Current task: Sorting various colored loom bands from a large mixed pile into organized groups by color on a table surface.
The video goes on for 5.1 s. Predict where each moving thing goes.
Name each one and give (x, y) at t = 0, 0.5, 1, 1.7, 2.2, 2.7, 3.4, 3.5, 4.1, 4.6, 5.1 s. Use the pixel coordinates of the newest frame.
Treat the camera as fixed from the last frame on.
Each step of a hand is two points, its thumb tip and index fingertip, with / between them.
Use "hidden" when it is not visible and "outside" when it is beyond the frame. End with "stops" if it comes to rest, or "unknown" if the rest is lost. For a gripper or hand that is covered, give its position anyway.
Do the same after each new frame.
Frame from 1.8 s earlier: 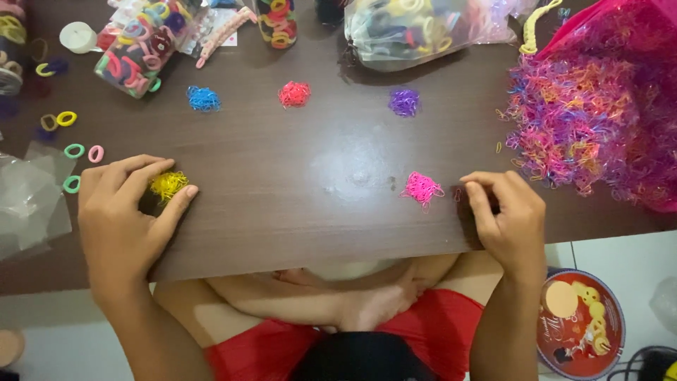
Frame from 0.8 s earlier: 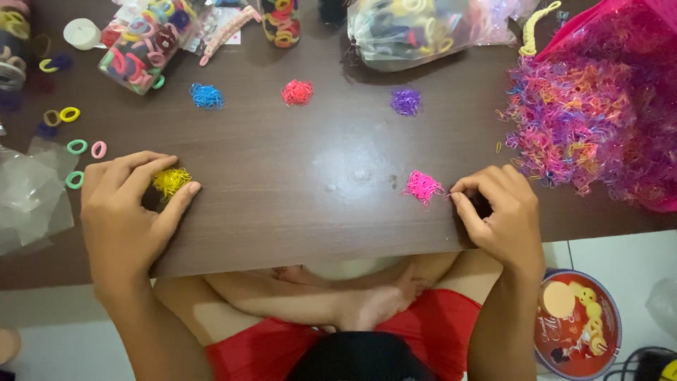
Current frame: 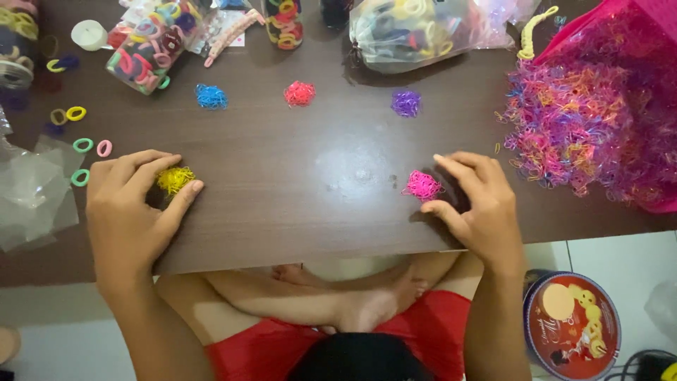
blue loom band: hidden hidden (558, 186) (555, 184) (389, 234) hidden hidden hidden hidden hidden hidden
left hand: (193, 184)/(176, 160) (193, 184)/(176, 161) (194, 186)/(177, 163) (199, 184)/(170, 156) (386, 238)/(387, 225) (304, 175)/(299, 178) (202, 82)/(192, 86) (202, 82)/(193, 84) (240, 102)/(234, 73) (238, 109)/(227, 73) (273, 93)/(273, 69)
right hand: (419, 205)/(438, 158) (409, 203)/(423, 161) (571, 195)/(576, 187) (563, 189)/(566, 186) (395, 232)/(393, 231) (390, 238)/(389, 230) (385, 237)/(387, 232) (385, 237)/(387, 232) (385, 239)/(388, 233) (422, 239)/(428, 232) (589, 213)/(597, 203)

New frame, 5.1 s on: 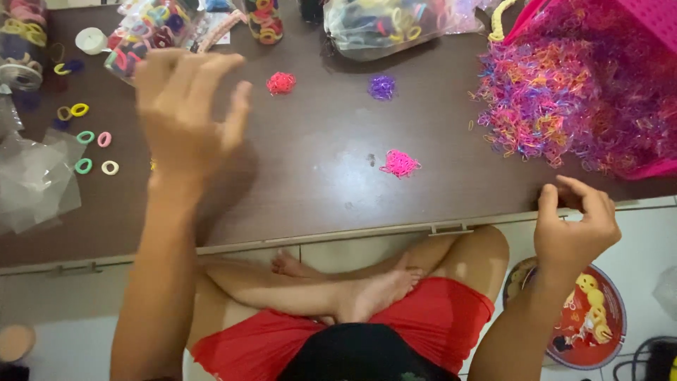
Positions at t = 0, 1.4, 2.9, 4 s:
left hand: (242, 82)/(238, 58) (385, 128)/(383, 125) (383, 131)/(381, 128) (297, 54)/(295, 53)
right hand: (555, 189)/(561, 178) (564, 160)/(572, 148) (522, 163)/(527, 163) (424, 170)/(432, 155)

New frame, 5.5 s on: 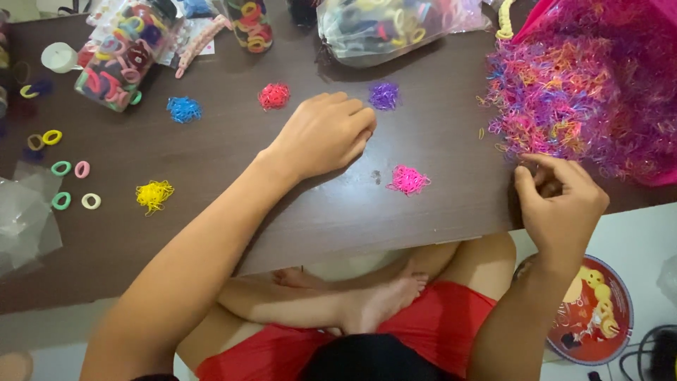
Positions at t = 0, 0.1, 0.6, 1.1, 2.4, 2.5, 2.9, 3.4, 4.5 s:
left hand: (366, 127)/(362, 125) (366, 126)/(361, 124) (364, 126)/(361, 124) (363, 125)/(360, 124) (364, 126)/(361, 123) (364, 126)/(361, 123) (363, 125)/(362, 123) (363, 125)/(360, 122) (357, 133)/(342, 129)
right hand: (526, 169)/(531, 153) (536, 167)/(540, 153) (535, 167)/(542, 156) (541, 175)/(545, 161) (547, 176)/(550, 165) (558, 174)/(561, 164) (567, 179)/(571, 169) (529, 175)/(531, 172) (370, 124)/(369, 81)

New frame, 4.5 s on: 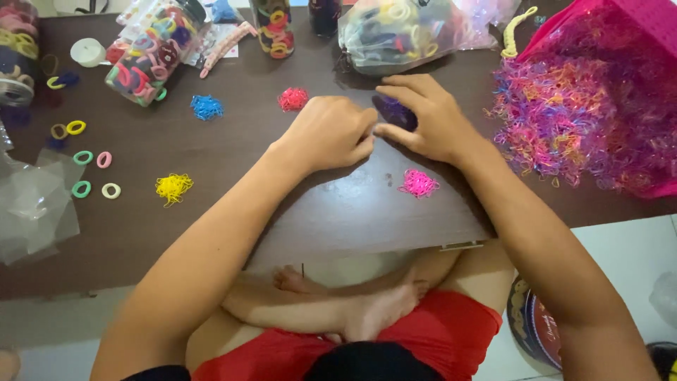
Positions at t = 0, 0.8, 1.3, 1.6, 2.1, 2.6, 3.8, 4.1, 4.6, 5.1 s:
yellow loom band: hidden hidden hidden hidden (443, 95) (414, 116) (145, 187) (156, 181) hidden hidden
left hand: (369, 135)/(355, 131) (367, 134)/(356, 129) (368, 134)/(355, 128) (368, 134)/(355, 129) (396, 126)/(393, 111) (411, 120)/(407, 116) (134, 191)/(134, 183) (148, 193)/(149, 181) (157, 193)/(138, 176) (157, 194)/(136, 174)
right hand: (380, 128)/(381, 88) (524, 73)/(514, 60) (495, 104)/(499, 101) (491, 102)/(498, 104) (451, 89)/(450, 88) (417, 116)/(416, 112) (511, 49)/(525, 41) (482, 60)/(477, 58) (512, 111)/(494, 104) (495, 103)/(498, 96)

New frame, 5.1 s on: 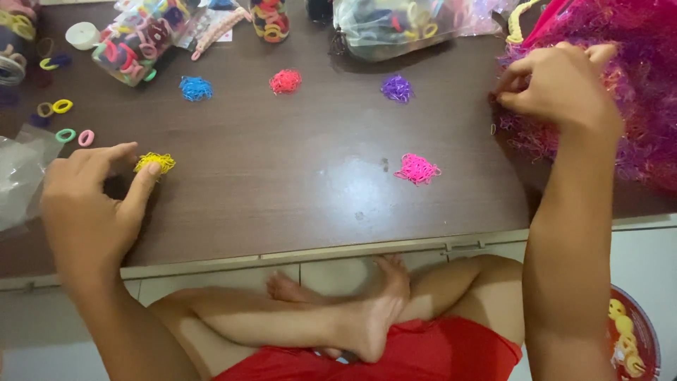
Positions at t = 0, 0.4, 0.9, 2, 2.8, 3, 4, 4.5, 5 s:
pink loom band: hidden hidden (468, 110) (424, 159) hidden hidden hidden hidden hidden
left hand: (150, 171)/(130, 150) (158, 173)/(135, 155) (156, 174)/(134, 155) (151, 174)/(130, 155) (153, 177)/(134, 157) (149, 177)/(128, 158) (412, 135)/(413, 129) (413, 118)/(398, 98) (386, 93)/(387, 83)
right hand: (501, 97)/(504, 91) (503, 111)/(505, 97) (478, 109)/(478, 106) (438, 162)/(424, 157) (504, 54)/(502, 50) (531, 78)/(520, 64) (489, 86)/(497, 80) (408, 95)/(412, 94) (405, 85)/(406, 89)

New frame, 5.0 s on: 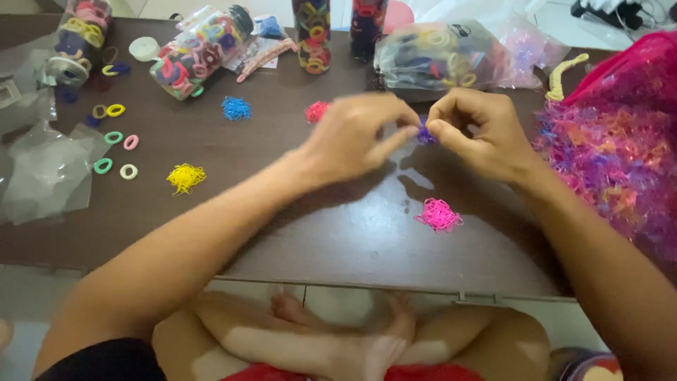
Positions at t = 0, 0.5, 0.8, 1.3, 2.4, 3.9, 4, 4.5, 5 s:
blue loom band: (422, 126) (232, 107) (235, 104) hidden hidden hidden hidden hidden hidden
red loom band: hidden hidden hidden hidden hidden (499, 137) (493, 140) (446, 150) (424, 156)
left hand: (413, 129)/(414, 121) (214, 107)/(203, 90) (212, 104)/(202, 84) (216, 69)/(204, 56) (418, 179)/(396, 179) (414, 179)/(393, 176) (413, 179)/(393, 177) (416, 172)/(415, 154) (416, 154)/(405, 156)
right hand: (432, 123)/(432, 127) (443, 120)/(453, 116) (443, 124)/(450, 118) (453, 126)/(457, 116) (570, 154)/(540, 147) (515, 144)/(509, 131) (506, 149)/(507, 134) (461, 156)/(454, 145) (437, 160)/(438, 151)

